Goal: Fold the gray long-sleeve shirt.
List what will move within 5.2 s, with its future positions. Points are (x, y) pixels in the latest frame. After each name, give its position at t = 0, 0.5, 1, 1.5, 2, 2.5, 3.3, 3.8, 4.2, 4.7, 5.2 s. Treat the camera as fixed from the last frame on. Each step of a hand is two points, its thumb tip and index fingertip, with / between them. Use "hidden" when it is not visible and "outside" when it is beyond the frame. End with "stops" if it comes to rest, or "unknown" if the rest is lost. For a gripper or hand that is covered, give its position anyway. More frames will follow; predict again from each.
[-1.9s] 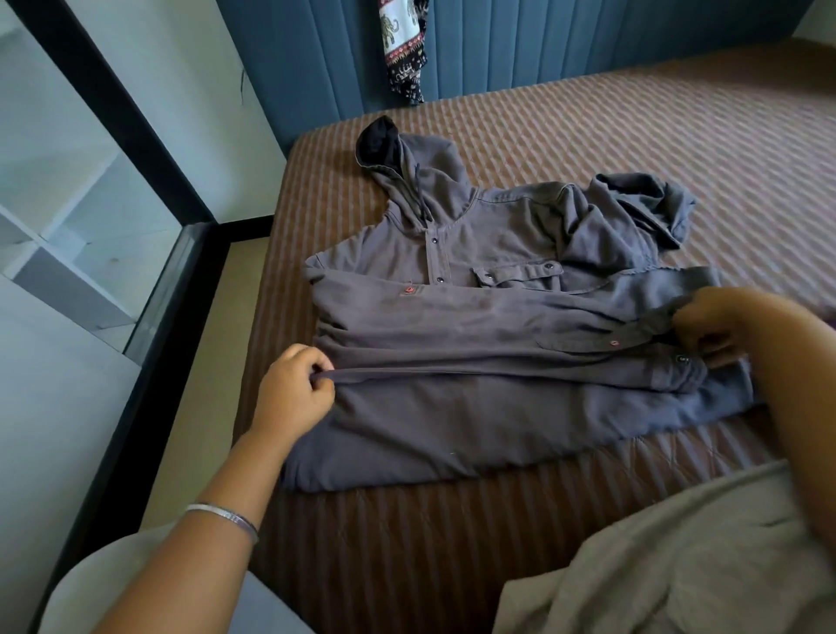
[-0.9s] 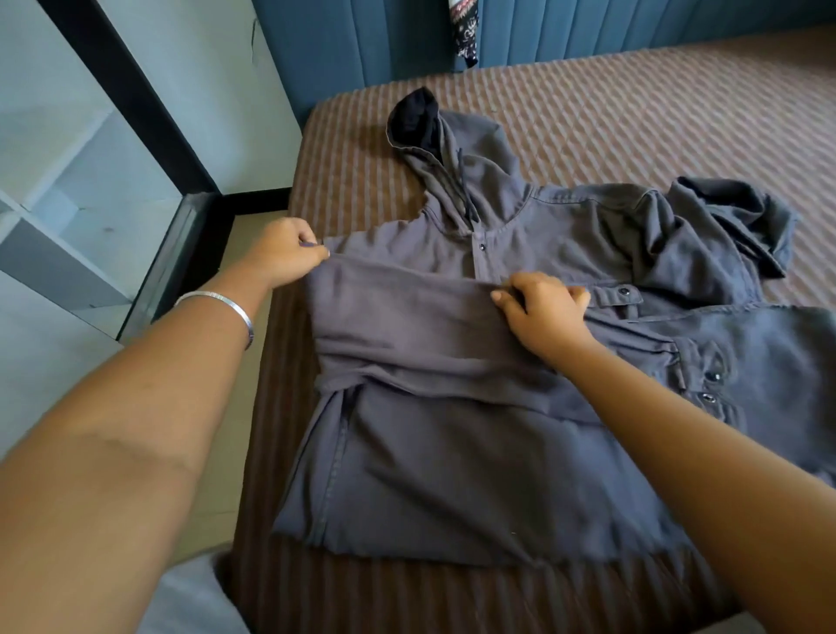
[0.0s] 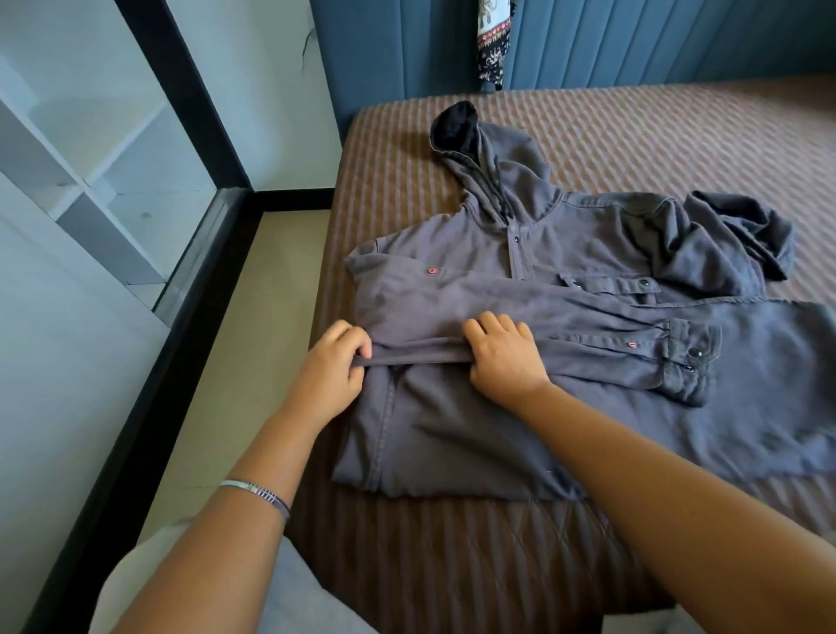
gray hooded long-sleeve shirt: (549, 337) (529, 330) (554, 339) (537, 346) (537, 369) (597, 343) (611, 292) (660, 308) (632, 314) (583, 337) (590, 331)
left hand: (348, 364)/(362, 357) (409, 359)/(421, 340) (513, 381)/(500, 329) (510, 394)/(427, 298) (510, 396)/(457, 313) (638, 354)/(588, 303) (786, 277)/(796, 230) (774, 183)/(825, 188) (577, 114)/(575, 160) (440, 326)/(435, 319) (675, 249)/(667, 255)
right hand: (486, 367)/(479, 346) (522, 343)/(544, 368) (649, 353)/(694, 360) (486, 253)/(504, 271) (513, 347)/(498, 321) outside (811, 310)/(829, 293) (790, 289)/(804, 276) (751, 300)/(765, 256) (747, 316)/(735, 306) (721, 307)/(712, 296)

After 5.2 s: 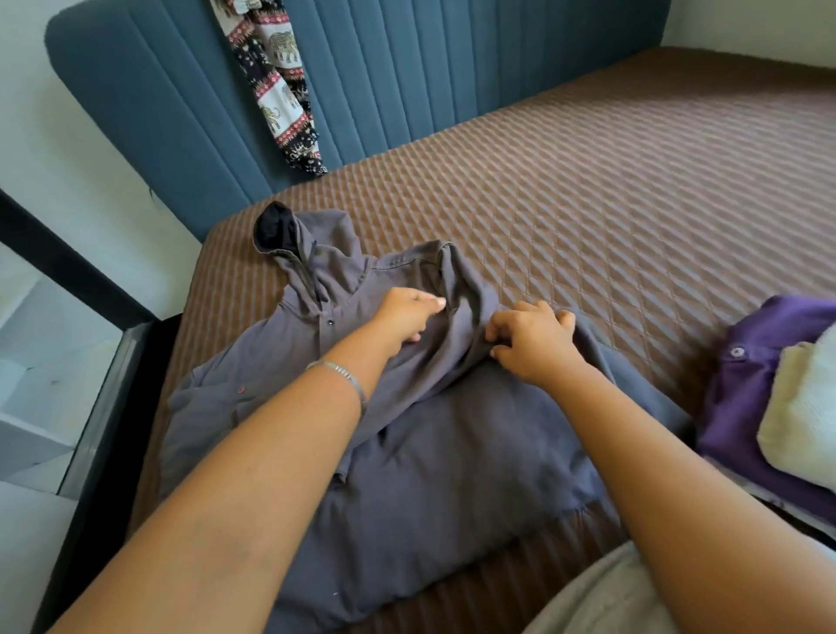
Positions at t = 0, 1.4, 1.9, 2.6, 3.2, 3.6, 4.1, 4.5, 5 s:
gray hooded long-sleeve shirt: (385, 405) (408, 371) (400, 380) (415, 385) (394, 403) (383, 409) (390, 417) (381, 413) (392, 416)
left hand: (442, 299)/(440, 305) (476, 248)/(487, 261) (478, 262)/(469, 265) (514, 246)/(495, 246) (399, 336)/(362, 345) (320, 344)/(308, 355) (364, 415)/(345, 414) (321, 394)/(313, 386) (436, 343)/(408, 302)
right hand: (494, 343)/(486, 334) (495, 327)/(515, 309) (481, 330)/(475, 334) (516, 295)/(534, 303) (478, 322)/(494, 315) (478, 327)/(475, 315) (458, 332)/(465, 324) (460, 342)/(474, 328) (531, 321)/(552, 321)

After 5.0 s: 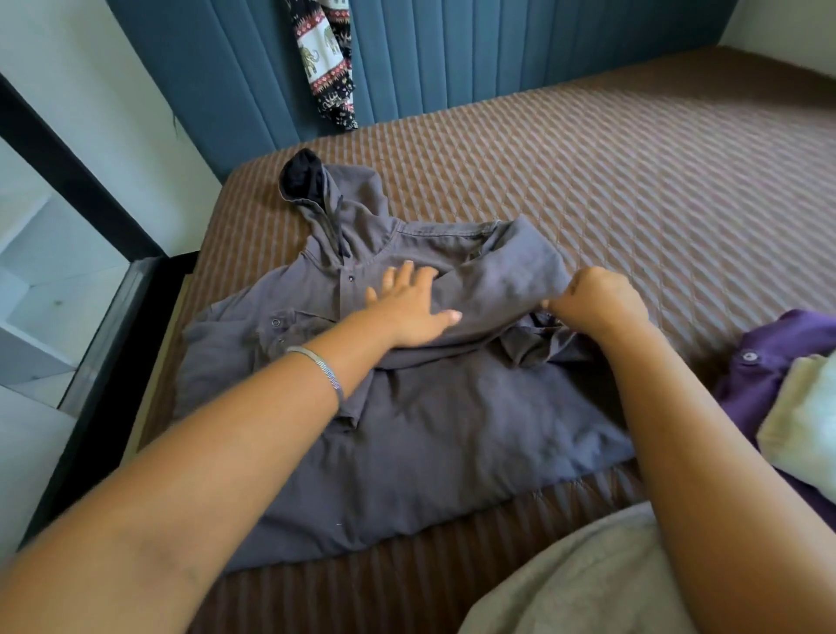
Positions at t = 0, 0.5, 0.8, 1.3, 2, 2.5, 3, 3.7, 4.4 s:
gray hooded long-sleeve shirt: (405, 373) (427, 392) (411, 374) (404, 376) (383, 330) (384, 355) (359, 353) (371, 402) (428, 365)
left hand: (458, 309)/(434, 266) (491, 315)/(467, 293) (439, 302)/(427, 292) (345, 291)/(322, 263) (346, 295)/(323, 274) (347, 290)/(325, 268) (298, 270)/(310, 269) (315, 384)/(330, 340) (444, 384)/(427, 325)
right hand: (553, 300)/(574, 303) (549, 346)/(582, 326) (548, 309)/(563, 267) (387, 287)/(396, 251) (323, 187)/(337, 165) (324, 168)/(329, 156) (352, 234)/(342, 201) (373, 361)/(373, 326) (529, 307)/(589, 281)

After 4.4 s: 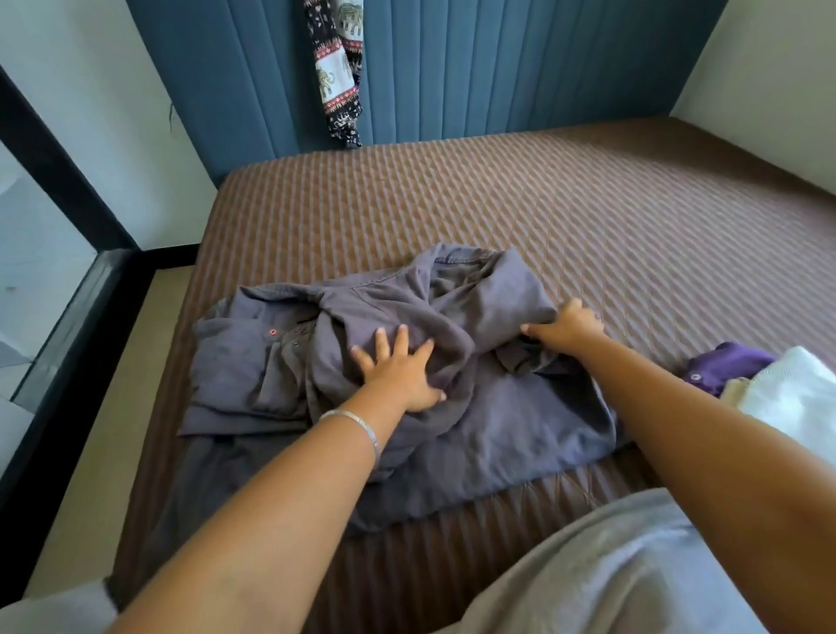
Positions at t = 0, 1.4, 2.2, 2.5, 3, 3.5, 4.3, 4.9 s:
gray hooded long-sleeve shirt: (431, 373) (281, 368) (261, 382) (270, 407) (263, 405) (283, 428) (294, 428) (285, 413)
left hand: (449, 390)/(433, 338) (205, 361)/(197, 368) (207, 393)/(190, 392) (195, 383)/(177, 374) (173, 388)/(172, 389) (185, 386)/(183, 366) (182, 386)/(184, 356) (160, 369)/(162, 378)
right hand: (522, 327)/(570, 308) (148, 411)/(182, 409) (139, 512)/(197, 406) (209, 539)/(193, 486) (165, 514)/(191, 458) (208, 311)/(193, 286) (211, 323)/(212, 316) (192, 265)/(202, 266)

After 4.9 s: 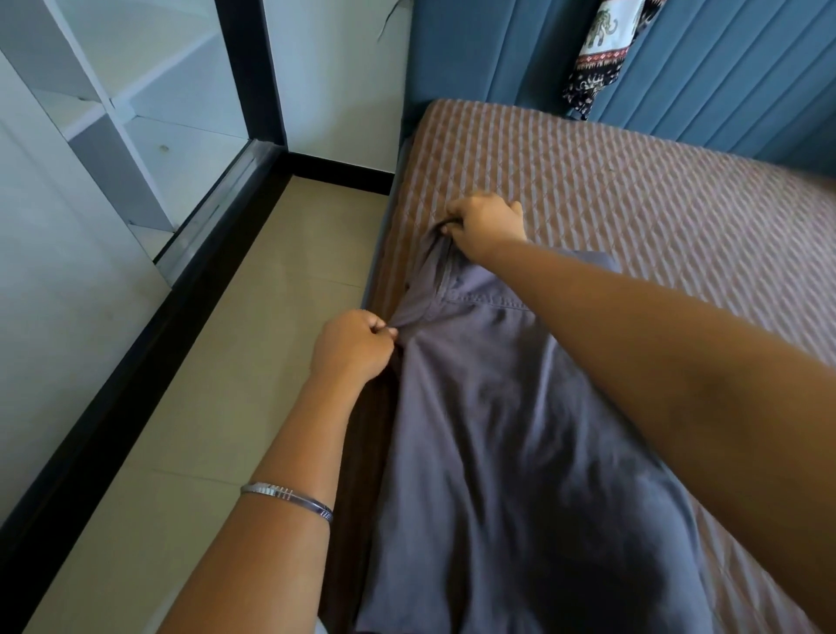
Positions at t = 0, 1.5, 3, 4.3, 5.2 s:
gray hooded long-sleeve shirt: (516, 438) (525, 436) (622, 551) (575, 537) (829, 490)
left hand: (392, 330)/(387, 339) (493, 389)/(460, 374) (628, 585)/(585, 542) (613, 523)/(500, 437) outside/(797, 540)
right hand: (449, 215)/(451, 218) (604, 398)/(591, 402) outside/(765, 556) (706, 527)/(725, 473) outside

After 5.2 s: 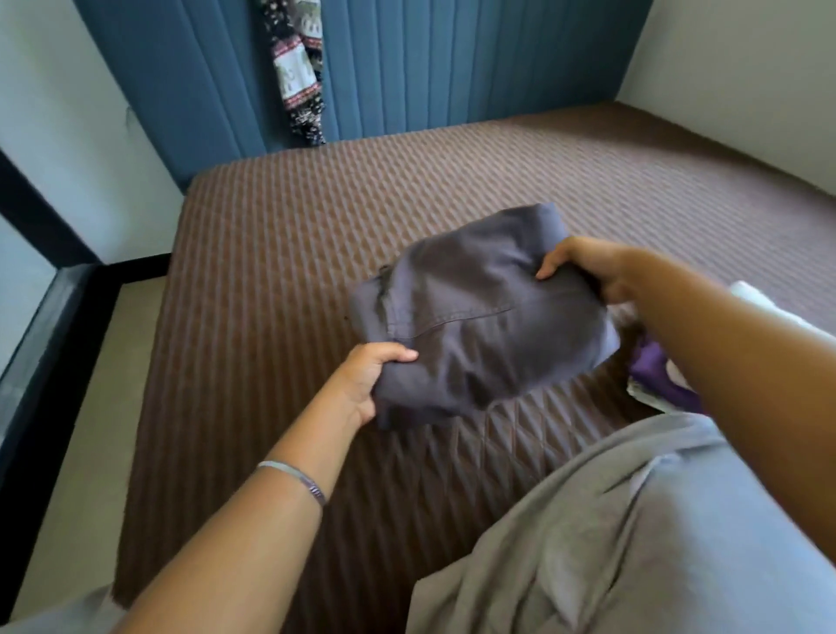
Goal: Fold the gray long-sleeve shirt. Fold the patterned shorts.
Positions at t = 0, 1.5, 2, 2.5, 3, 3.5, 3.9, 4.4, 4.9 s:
gray hooded long-sleeve shirt: (483, 320) (588, 289) stops
elephant-patterned shorts: (297, 63) (297, 63) (297, 63) (276, 37) (272, 26) (336, 277) (353, 309) (357, 455) (325, 471)
left hand: (420, 362)/(428, 357) (303, 239)/(280, 226) (320, 231)/(285, 204) (320, 233)/(286, 206) (326, 296)/(304, 267) (314, 363)/(336, 302) (358, 411)/(358, 420) (362, 380)/(371, 345) (222, 356)/(217, 328)
right hand: (543, 283)/(529, 285) (358, 187)/(359, 164) (291, 98)/(294, 80) (305, 106)/(301, 96) (324, 187)/(325, 159) (378, 411)/(377, 410) (390, 275)/(397, 273) (379, 381)/(386, 369) (418, 398)/(422, 380)

